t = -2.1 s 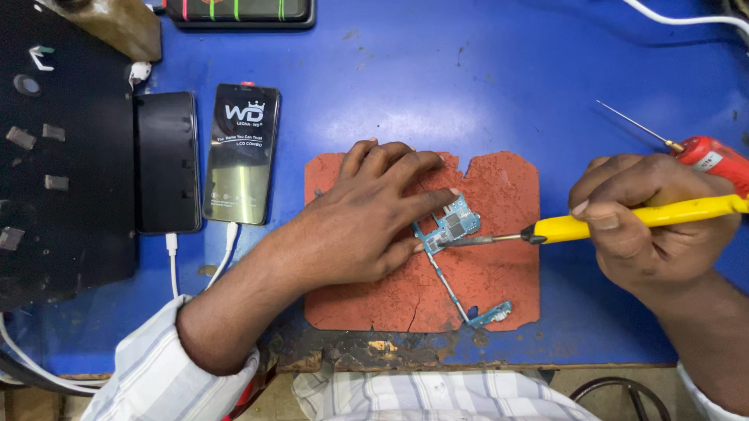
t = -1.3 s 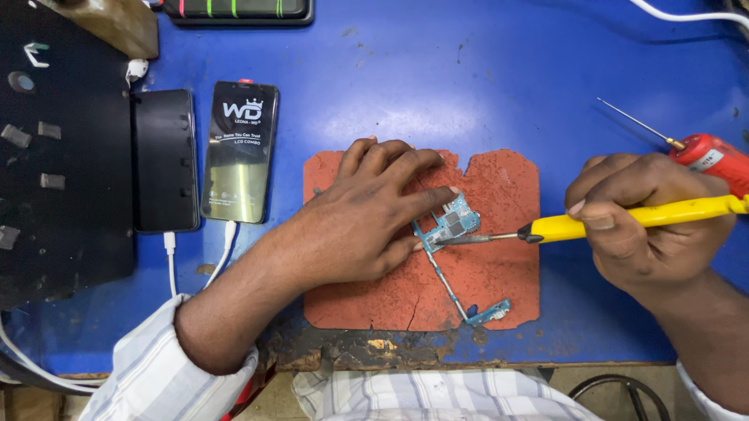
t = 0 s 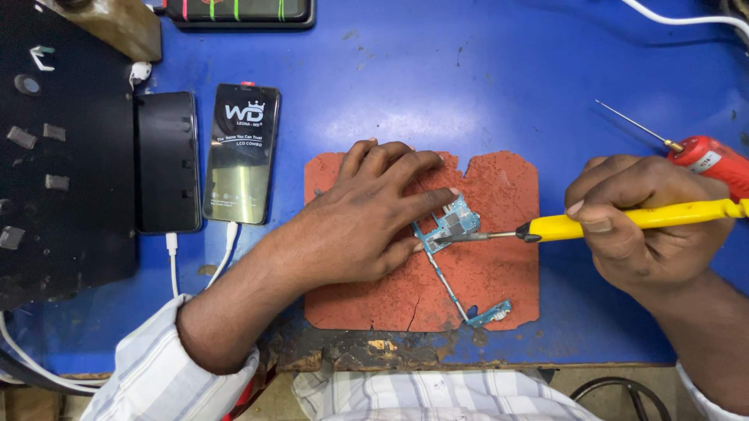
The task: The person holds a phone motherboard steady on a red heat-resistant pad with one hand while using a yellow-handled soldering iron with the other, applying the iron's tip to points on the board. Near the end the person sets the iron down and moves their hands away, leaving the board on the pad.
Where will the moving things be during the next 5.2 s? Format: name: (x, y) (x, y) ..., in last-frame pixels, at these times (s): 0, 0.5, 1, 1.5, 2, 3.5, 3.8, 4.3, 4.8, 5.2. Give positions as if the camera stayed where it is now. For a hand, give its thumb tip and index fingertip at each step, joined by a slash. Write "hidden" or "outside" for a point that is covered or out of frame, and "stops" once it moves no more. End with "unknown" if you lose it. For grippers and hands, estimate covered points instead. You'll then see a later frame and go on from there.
right hand: (588, 206)/(595, 207) (589, 209)/(596, 210) (600, 211)/(599, 210) (592, 214)/(595, 215) (589, 217)/(594, 217) (592, 205)/(599, 207) (595, 201)/(601, 205) (599, 198)/(604, 203) (606, 201)/(608, 206) (609, 199)/(611, 206)

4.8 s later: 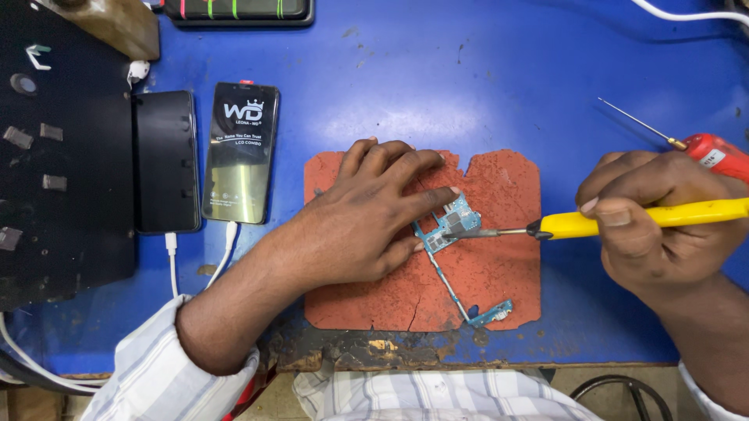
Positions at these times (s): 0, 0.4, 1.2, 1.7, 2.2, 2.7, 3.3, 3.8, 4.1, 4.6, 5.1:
right hand: (609, 200)/(611, 205) (612, 198)/(614, 205) (608, 201)/(610, 206) (606, 203)/(608, 206) (608, 201)/(607, 204) (612, 200)/(613, 207) (610, 196)/(612, 207) (621, 199)/(623, 201) stops

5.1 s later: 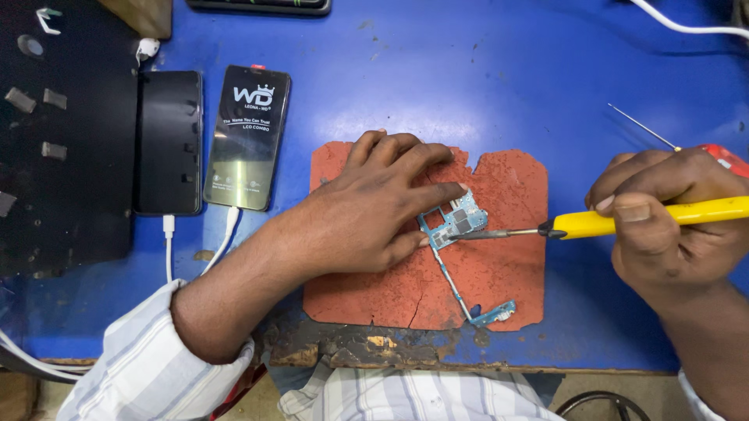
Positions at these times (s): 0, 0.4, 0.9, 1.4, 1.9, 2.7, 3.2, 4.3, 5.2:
right hand: (630, 194)/(632, 201) (631, 196)/(630, 203) (625, 194)/(625, 203) (622, 197)/(621, 203) (617, 196)/(620, 206) (613, 204)/(613, 205) stops

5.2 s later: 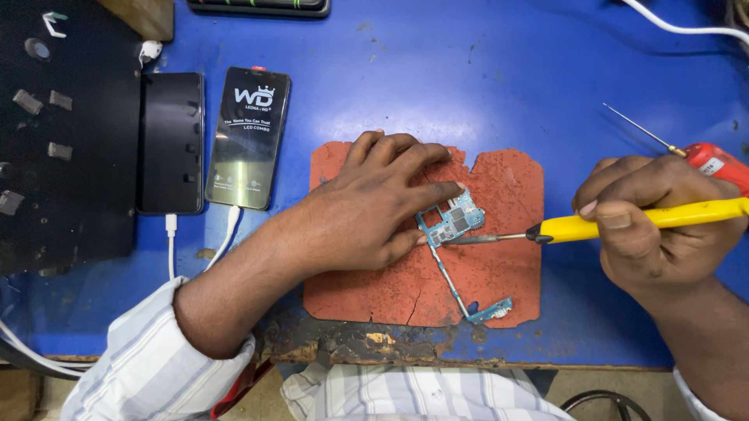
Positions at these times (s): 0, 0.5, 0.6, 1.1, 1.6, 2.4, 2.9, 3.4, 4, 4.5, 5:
right hand: (610, 201)/(612, 206) (597, 209)/(597, 209) (599, 207)/(601, 208) (599, 206)/(601, 206) (595, 205)/(602, 207) (595, 204)/(600, 206) (595, 207)/(597, 204) (596, 204)/(602, 204) (607, 196)/(609, 201) (615, 182)/(618, 197) (624, 183)/(626, 196)

